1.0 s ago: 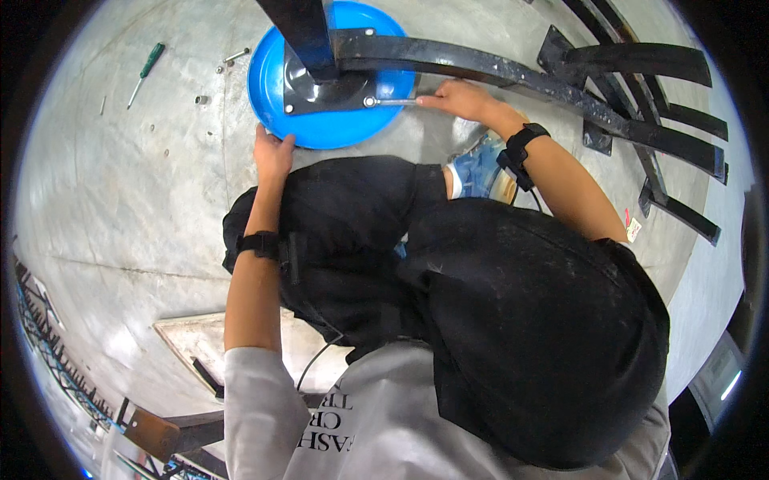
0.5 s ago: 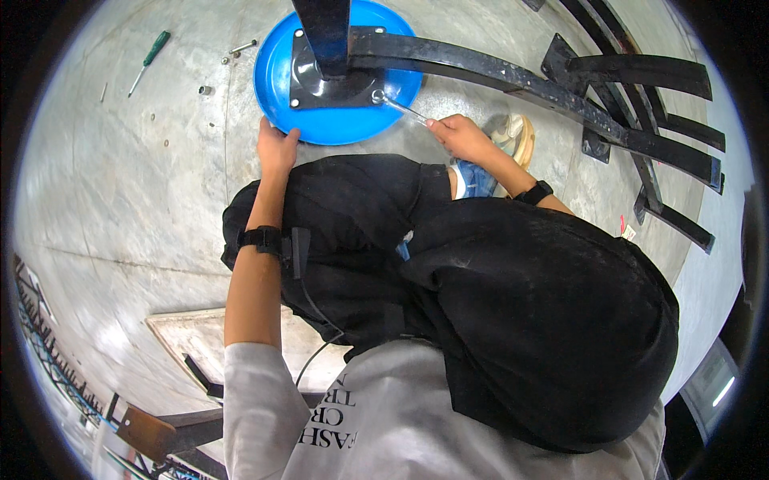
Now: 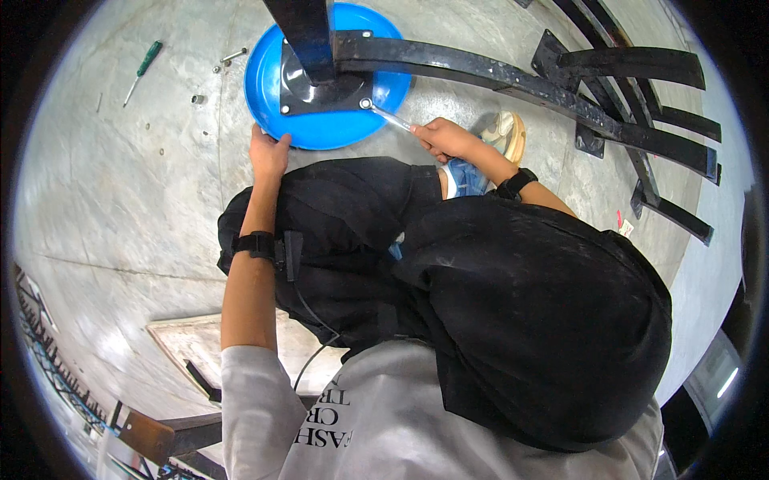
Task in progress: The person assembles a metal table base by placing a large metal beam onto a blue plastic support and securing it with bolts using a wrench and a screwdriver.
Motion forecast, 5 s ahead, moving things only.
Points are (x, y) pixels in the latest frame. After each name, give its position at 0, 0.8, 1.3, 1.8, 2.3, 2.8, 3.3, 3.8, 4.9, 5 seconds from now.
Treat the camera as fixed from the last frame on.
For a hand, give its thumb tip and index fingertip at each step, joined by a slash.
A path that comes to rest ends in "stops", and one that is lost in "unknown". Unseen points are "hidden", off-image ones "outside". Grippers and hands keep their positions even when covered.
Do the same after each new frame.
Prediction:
silver combination wrench: (394, 120) (394, 115) (397, 103) (395, 116) (397, 107) (308, 125) (314, 130) (310, 128) (322, 130) (319, 131)
left hand: (287, 136)/(269, 126) (288, 137)/(270, 127) (286, 135)/(267, 124) (288, 138)/(270, 127) (286, 136)/(268, 126) (288, 149)/(260, 130) (260, 153)/(246, 133) (295, 142)/(280, 144) (293, 139)/(278, 139) (293, 139)/(278, 138)
right hand: (407, 129)/(427, 149) (416, 126)/(430, 140) (422, 108)/(440, 114) (417, 126)/(434, 136) (424, 110)/(438, 116) (329, 140)/(339, 154) (331, 142)/(338, 154) (328, 138)/(338, 153) (351, 150)/(355, 115) (354, 148)/(368, 98)

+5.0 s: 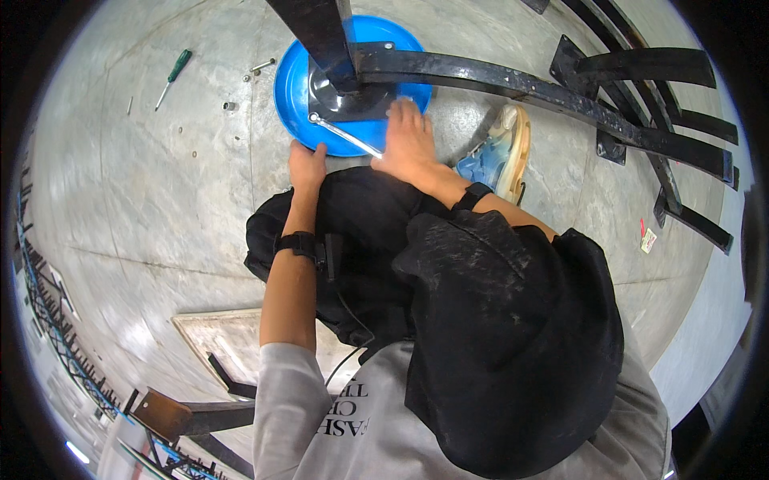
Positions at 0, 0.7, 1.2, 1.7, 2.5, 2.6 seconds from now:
left hand: (323, 145)/(309, 144) (324, 146)/(309, 146) (326, 146)/(309, 146) (378, 161)/(389, 116) (374, 164)/(398, 116) (375, 164)/(398, 115)
right hand: (381, 154)/(394, 108) (383, 162)/(399, 109) (382, 158)/(399, 109) (390, 171)/(401, 113) (387, 171)/(414, 123) (387, 171)/(415, 122)

